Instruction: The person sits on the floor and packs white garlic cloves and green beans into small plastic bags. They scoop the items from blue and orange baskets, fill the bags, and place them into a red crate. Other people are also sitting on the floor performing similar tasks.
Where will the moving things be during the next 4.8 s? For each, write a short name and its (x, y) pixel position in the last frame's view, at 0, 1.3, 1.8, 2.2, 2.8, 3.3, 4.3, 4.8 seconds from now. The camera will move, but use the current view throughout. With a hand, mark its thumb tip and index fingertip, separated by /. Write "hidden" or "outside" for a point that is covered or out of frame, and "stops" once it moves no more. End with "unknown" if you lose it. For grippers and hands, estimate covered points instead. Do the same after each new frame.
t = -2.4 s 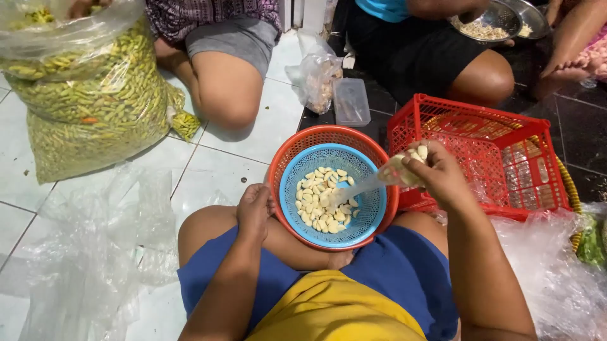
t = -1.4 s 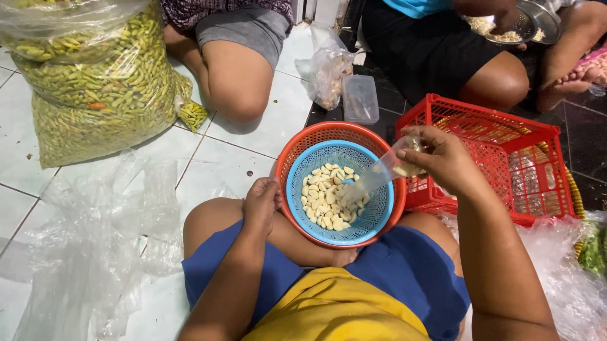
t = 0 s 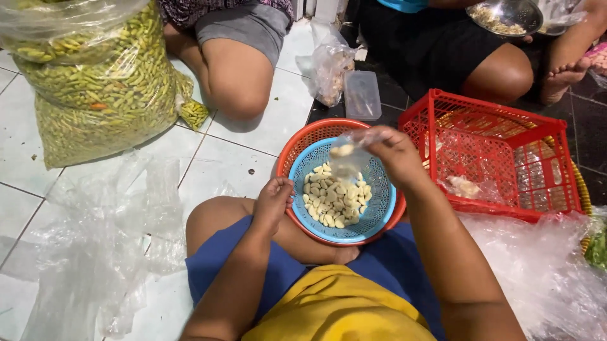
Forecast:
small clear plastic garlic bag: (463, 187) (463, 187) (457, 186) (460, 184) (462, 173) (387, 229) (351, 197) (377, 186)
left hand: (290, 184)/(290, 183) (298, 189)/(299, 184) (300, 191)/(301, 187) (300, 193)/(302, 189) (347, 215)/(341, 184) (357, 243)/(364, 241) (292, 183)/(288, 174) (297, 183)/(297, 181)
right hand: (363, 142)/(361, 135) (535, 184)/(533, 179) (469, 180)/(466, 182) (449, 192)/(452, 192) (430, 195)/(428, 197) (444, 193)/(443, 197) (407, 192)/(378, 186) (429, 167)/(411, 173)

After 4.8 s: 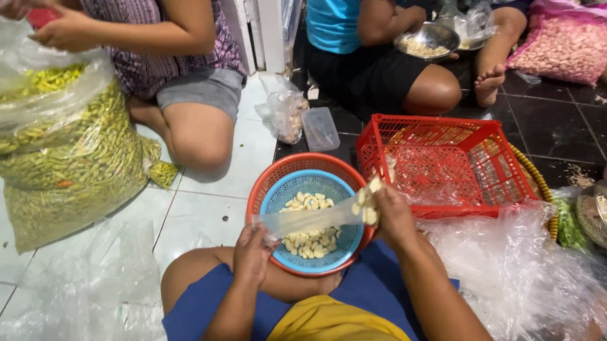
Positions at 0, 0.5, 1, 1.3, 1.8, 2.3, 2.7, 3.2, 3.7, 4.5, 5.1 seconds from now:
small clear plastic garlic bag: (332, 215) (338, 194) (329, 188) (319, 199) (317, 206) (321, 195) (332, 190) (495, 229) hidden hidden hidden
small clear plastic garlic bag: (390, 168) (390, 168) (390, 168) (390, 168) (390, 168) (390, 168) (390, 168) (390, 168) (390, 168) (332, 244) (306, 254)
left hand: (263, 226)/(264, 224) (270, 231)/(268, 224) (270, 232)/(271, 227) (270, 232)/(271, 227) (271, 231)/(271, 227) (271, 232)/(272, 228) (272, 233)/(274, 228) (274, 236)/(276, 232) (279, 235)/(281, 231) (334, 265)/(320, 228) (268, 234)/(281, 233)
right hand: (378, 188)/(365, 196) (355, 171)/(355, 160) (354, 162)/(355, 144) (339, 166)/(341, 160) (333, 175)/(341, 172) (346, 161)/(350, 156) (359, 158)/(366, 154) (575, 204)/(581, 205) (425, 171)/(431, 159) (343, 236)/(336, 241) (319, 254)/(316, 219)

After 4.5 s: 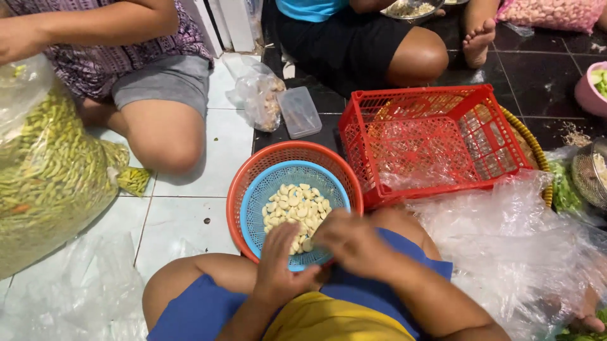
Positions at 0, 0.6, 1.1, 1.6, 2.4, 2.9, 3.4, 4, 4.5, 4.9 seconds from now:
small clear plastic garlic bag: (313, 243) (287, 258) (297, 228) (341, 191) (326, 185) (321, 187) (320, 181) (302, 190) (301, 211) (317, 202)
left hand: (317, 264)/(298, 228) (242, 242)/(256, 238) (201, 233)/(211, 231) (205, 228)/(208, 233) (208, 229)/(211, 235) (209, 230)/(211, 235) (210, 230)/(210, 236) (214, 228)/(215, 232) (209, 230)/(210, 233) (209, 230)/(210, 232)
right hand: (319, 240)/(313, 244) (301, 254)/(296, 215) (320, 216)/(322, 211) (362, 182)/(373, 169) (346, 181)/(349, 163) (337, 182)/(339, 161) (337, 166)/(339, 154) (315, 163)/(316, 162) (308, 182)/(317, 168) (319, 168)/(322, 155)

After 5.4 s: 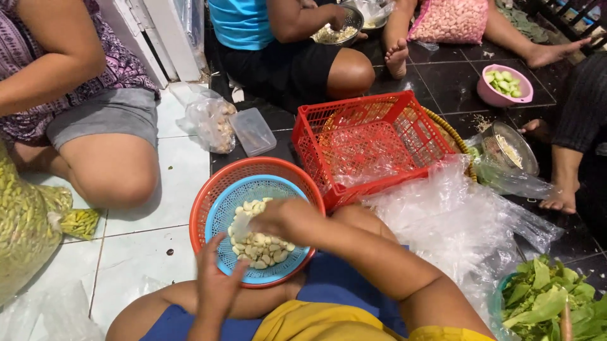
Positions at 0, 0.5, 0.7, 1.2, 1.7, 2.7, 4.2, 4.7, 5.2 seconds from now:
small clear plastic garlic bag: (244, 225) (241, 245) (240, 240) (271, 202) (403, 182) (349, 189) hidden hidden hidden
blue plastic basket: (258, 229) (258, 229) (258, 229) (258, 229) (258, 229) (264, 229) (267, 230) (199, 267) outside
left hand: (247, 260)/(223, 233) (259, 249)/(251, 236) (253, 249)/(244, 235) (239, 247)/(237, 240) (236, 250)/(225, 239) (236, 252)/(210, 238) (223, 247)/(205, 241) (135, 314)/(129, 310) outside
right hand: (254, 230)/(253, 228) (259, 241)/(263, 238) (260, 231)/(263, 227) (308, 188)/(307, 185) (463, 174)/(464, 172) (297, 207)/(307, 186) (301, 214)/(306, 202) (300, 211)/(292, 207) (300, 213)/(297, 213)

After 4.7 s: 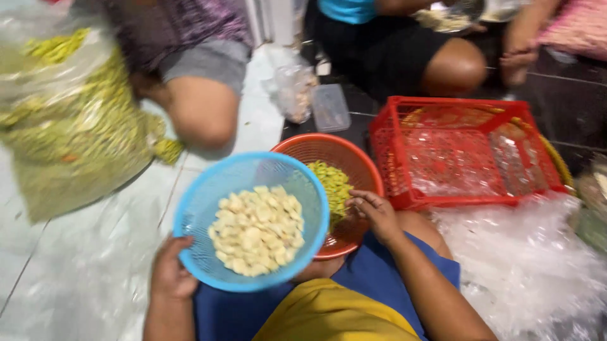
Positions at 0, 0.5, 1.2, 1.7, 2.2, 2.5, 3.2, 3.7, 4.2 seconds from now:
blue plastic basket: (252, 221) (73, 295) (111, 317) stops
small plastic bag of green beans: (167, 151) (167, 151) (167, 151) (168, 152) (155, 158) (205, 166) (319, 263) (307, 229) (317, 206)
left hand: (193, 241)/(189, 236) outside (127, 214)/(109, 209) (176, 151)/(166, 151) (162, 156)/(159, 149) (218, 171)/(217, 171) (326, 246)/(327, 237) (281, 204)/(290, 204) (240, 197)/(249, 194)
right hand: (356, 199)/(349, 193) (355, 201)/(351, 200) (337, 233)/(334, 235) unknown

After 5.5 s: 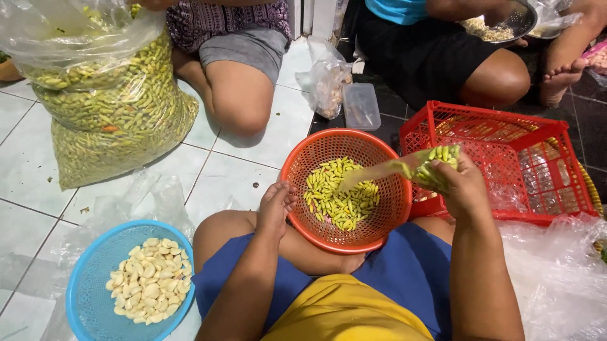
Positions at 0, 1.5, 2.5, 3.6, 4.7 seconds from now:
small plastic bag of green beans: (422, 167) (414, 165) (417, 175) (396, 181) (380, 183)
right hand: (434, 162)/(441, 153) (426, 165)/(430, 149) (428, 176)/(426, 155) (422, 183)/(411, 163) (412, 163)/(394, 162)

